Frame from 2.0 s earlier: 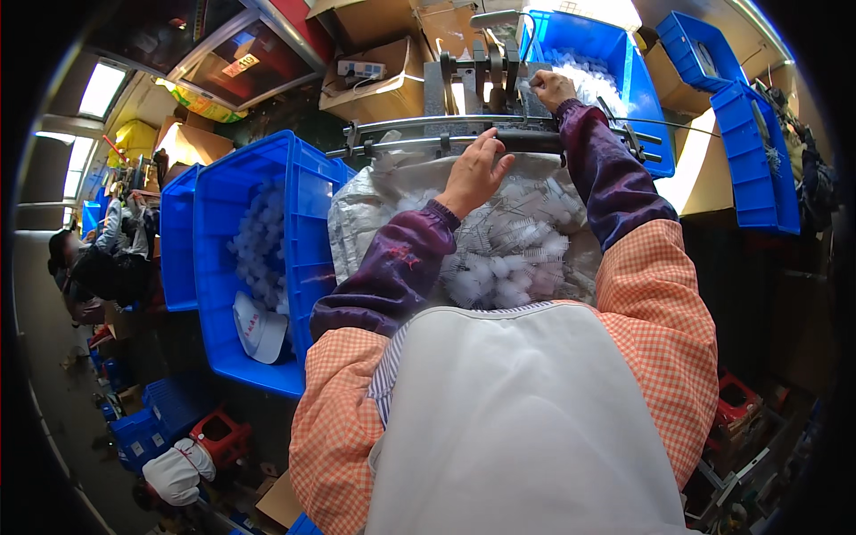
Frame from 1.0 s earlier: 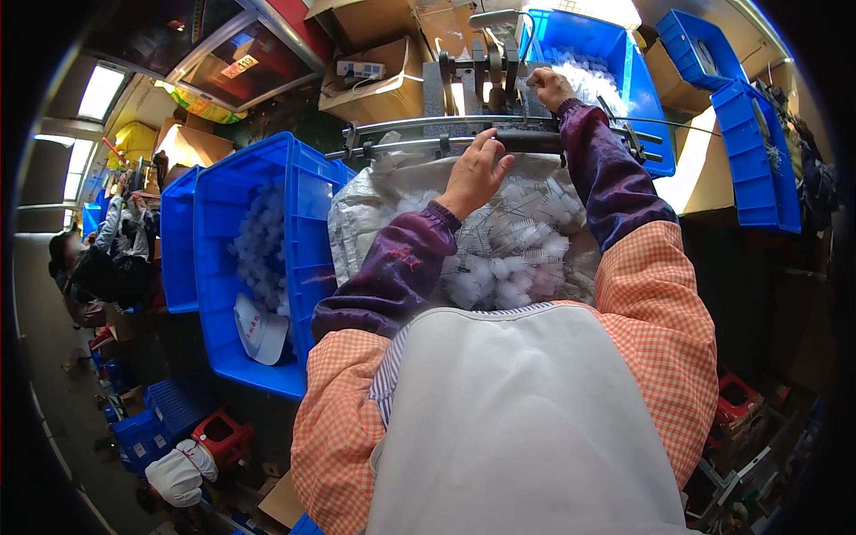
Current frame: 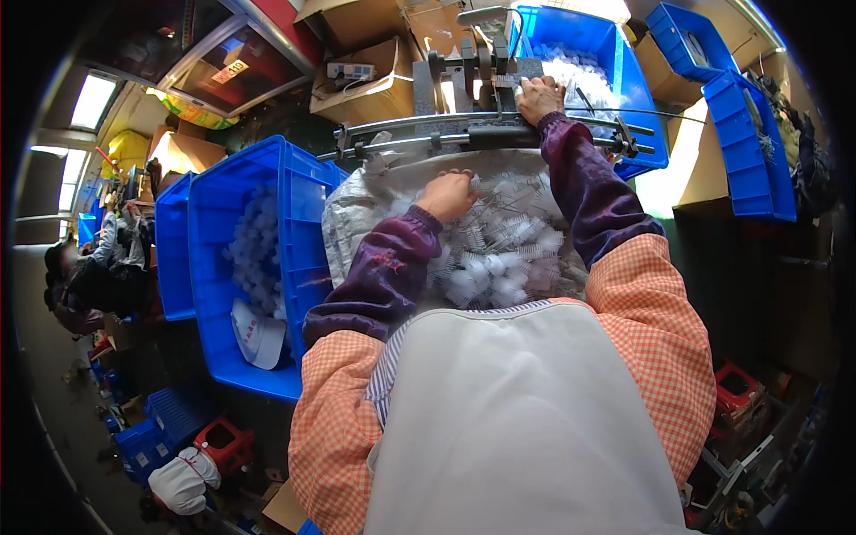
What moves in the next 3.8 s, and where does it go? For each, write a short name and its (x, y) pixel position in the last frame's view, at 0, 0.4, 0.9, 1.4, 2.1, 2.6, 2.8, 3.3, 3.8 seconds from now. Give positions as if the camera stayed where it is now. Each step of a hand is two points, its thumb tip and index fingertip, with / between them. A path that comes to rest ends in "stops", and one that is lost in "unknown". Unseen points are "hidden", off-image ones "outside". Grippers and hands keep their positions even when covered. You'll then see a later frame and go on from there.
white bristle wire brush: (510, 82) (497, 87) (538, 73) (549, 58) hidden hidden hidden hidden hidden
white bristle wire brush: hidden hidden hidden (493, 164) (522, 83) (512, 78) (511, 79) (513, 81) (499, 85)
black sliding machine carriage: (503, 136) (480, 138) (517, 137) (518, 136) (518, 136) (518, 136) (518, 136) (518, 136) (487, 137)
left hand: (478, 196)/(470, 176) (473, 188)/(476, 171) (471, 188)/(480, 181) (483, 173)/(485, 171) (468, 183)/(468, 171) (468, 194)/(469, 187) (472, 194)/(472, 183) (469, 185)/(474, 172) (473, 176)/(473, 172)
right hand: (518, 93)/(524, 87) (502, 91)/(506, 87) (544, 82)/(540, 79) (564, 69)/(567, 67) (529, 86)/(528, 80) (518, 82)/(517, 78) (515, 81)/(516, 77) (525, 92)/(531, 86) (505, 92)/(511, 86)

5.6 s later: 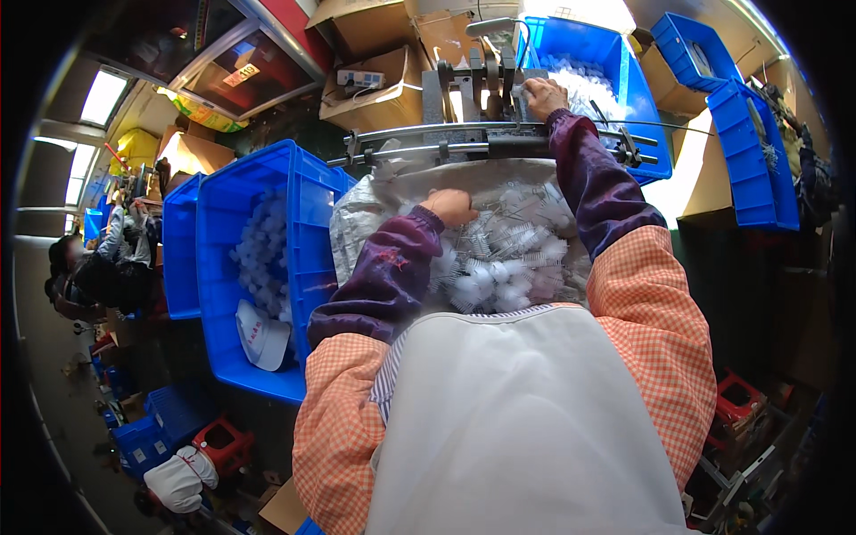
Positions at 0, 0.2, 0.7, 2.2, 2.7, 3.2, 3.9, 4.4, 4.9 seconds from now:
white bristle wire brush: (520, 91) (519, 93) (517, 92) (560, 81) hidden hidden hidden hidden hidden
white bristle wire brush: hidden hidden (489, 209) (483, 173) (518, 113) (519, 91) (523, 94) (514, 95) (572, 69)
white bristle wire brush: hidden hidden hidden hidden hidden hidden hidden (491, 199) (520, 178)
black sliding machine carriage: (522, 146) (522, 146) (522, 146) (522, 146) (522, 146) (522, 146) (513, 145) (503, 147) (524, 146)
left hand: (474, 216)/(462, 213) (480, 213)/(468, 208) (483, 210)/(467, 206) (481, 172)/(482, 165) (498, 176)/(487, 167) (482, 221)/(486, 213) (472, 198)/(472, 200) (459, 196)/(460, 196) (481, 189)/(485, 185)
right hand: (523, 92)/(525, 87) (522, 91)/(523, 87) (521, 90)/(521, 88) (571, 87)/(570, 80) (525, 121)/(518, 113) (523, 92)/(524, 89) (525, 104)/(533, 96) (521, 103)/(526, 97) (578, 89)/(581, 76)

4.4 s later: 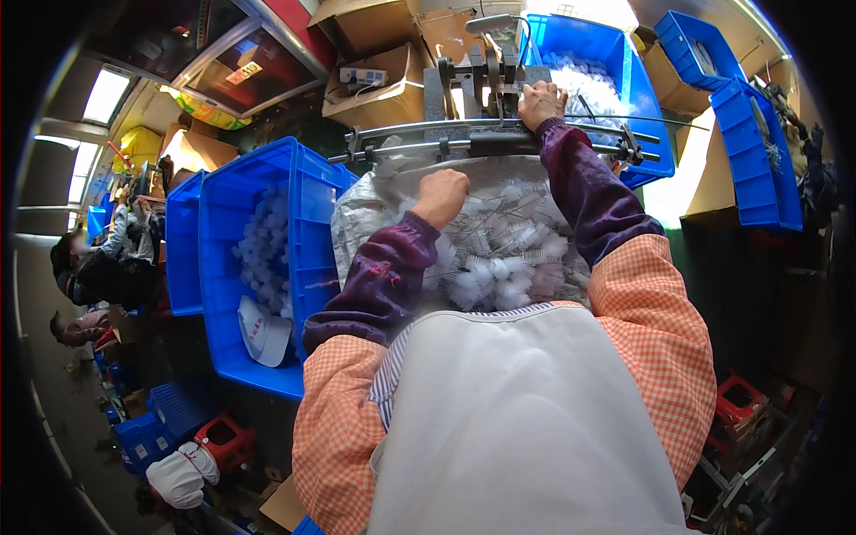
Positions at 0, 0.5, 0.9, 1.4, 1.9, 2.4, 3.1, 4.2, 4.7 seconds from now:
white bristle wire brush: (515, 91) (574, 65) hidden hidden hidden hidden hidden hidden hidden
white bristle wire brush: (492, 195) (520, 174) (531, 119) (525, 89) stops
black sliding machine carriage: (504, 143) (526, 143) stops
left hand: (460, 192)/(461, 192) (482, 185)/(486, 181) (517, 168)/(521, 164) (477, 209)/(486, 204) (475, 203)/(482, 196) (477, 202)/(490, 192) (476, 204)/(488, 196) stops
right hand: (522, 100)/(528, 93) (580, 86)/(583, 73) (534, 122)/(521, 117) (531, 91)/(530, 85) (526, 89)/(524, 83) (537, 99)/(544, 90) (534, 89)/(534, 84) (529, 86)/(533, 81) (525, 86)/(527, 83)

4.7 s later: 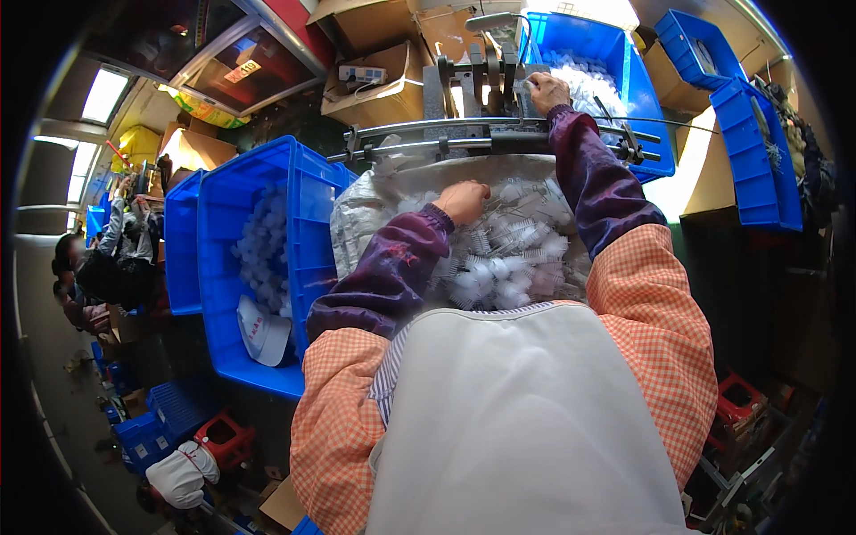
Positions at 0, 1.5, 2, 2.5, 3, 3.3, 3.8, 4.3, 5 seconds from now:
white bristle wire brush: (523, 87) (541, 90) hidden hidden hidden hidden hidden hidden hidden
white bristle wire brush: hidden (501, 172) (513, 158) (531, 90) (518, 86) (523, 87) (499, 89) (544, 89) hidden
white bristle wire brush: hidden hidden hidden hidden hidden hidden hidden (468, 186) (510, 131)
black sliding machine carriage: (526, 140) (523, 141) (522, 141) (522, 141) (522, 141) (522, 141) (477, 143) (527, 141) (525, 141)
left hand: (475, 204)/(485, 197) (498, 170)/(503, 163) (508, 160)/(506, 152) (515, 187)/(504, 172) (521, 205)/(521, 200) (497, 197)/(489, 184) (446, 206)/(449, 198) (467, 190)/(467, 181) (492, 162)/(479, 152)
right hand: (526, 85)/(528, 82) (546, 93)/(545, 88) (592, 83)/(608, 67) (532, 93)/(532, 89) (520, 87)/(521, 83) (532, 91)/(539, 85) (504, 97)/(510, 92) (547, 93)/(545, 87) (517, 134)/(508, 126)

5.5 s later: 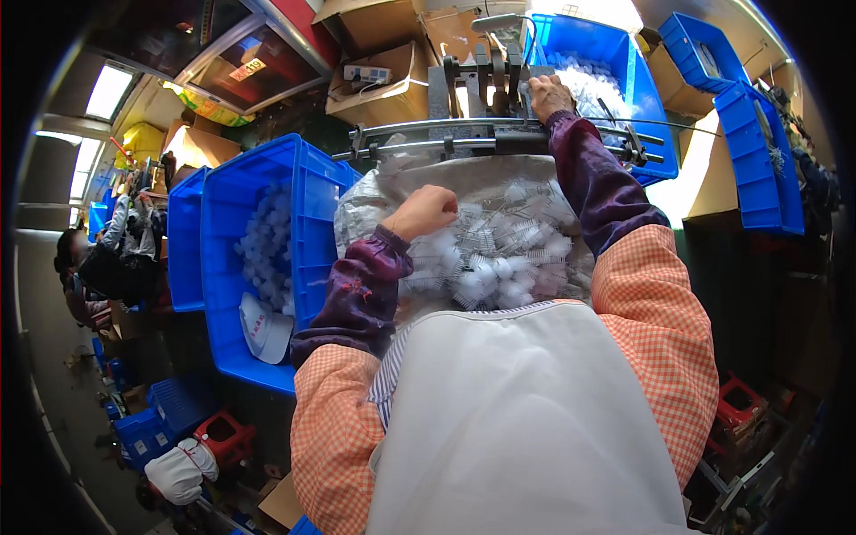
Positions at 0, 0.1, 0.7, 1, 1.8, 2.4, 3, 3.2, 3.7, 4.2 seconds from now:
white bristle wire brush: (526, 87) (527, 87) (525, 87) (526, 87) (528, 86) (517, 127) (529, 87) stops
left hand: (451, 216)/(452, 209) (456, 212)/(455, 206) (505, 222)/(507, 216) (506, 226)/(509, 215) (515, 175)/(508, 155) (509, 126)/(504, 124) (518, 161)/(507, 150) stops
right hand: (531, 89)/(532, 85) (531, 89)/(533, 85) (529, 87)/(529, 84) (527, 87)/(528, 85) (531, 87)/(532, 84) (525, 135)/(517, 123) (533, 90)/(534, 86) stops

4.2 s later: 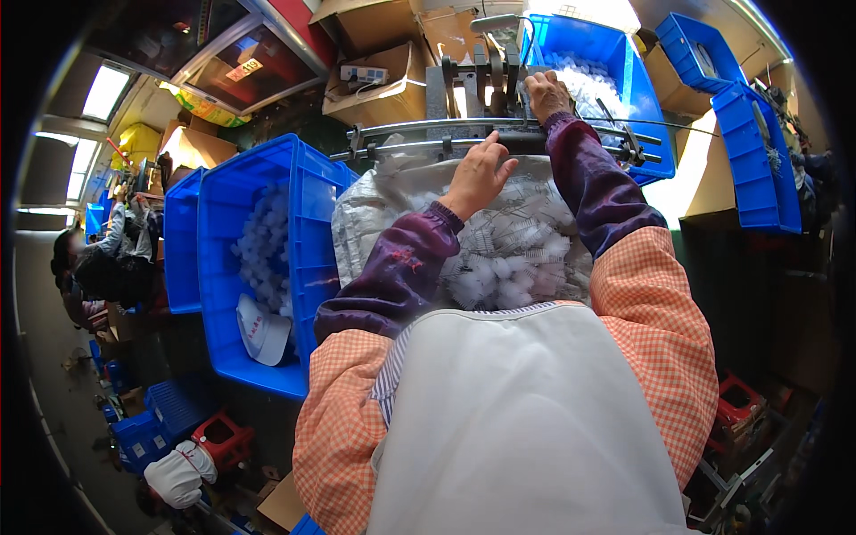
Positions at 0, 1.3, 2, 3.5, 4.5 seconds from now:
white bristle wire brush: (523, 86) (523, 87) (501, 91) hidden hidden
white bristle wire brush: hidden hidden (500, 188) (525, 149) (520, 86)
black sliding machine carriage: (528, 142) (528, 142) (477, 142) (526, 141) (526, 141)
left hand: (514, 162)/(503, 154) (514, 166)/(502, 155) (491, 198)/(491, 182) (513, 158)/(510, 145) (485, 191)/(497, 168)
right hand: (530, 91)/(528, 86) (529, 89)/(528, 83) (506, 97)/(512, 92) (522, 148)/(509, 141) (525, 88)/(526, 84)

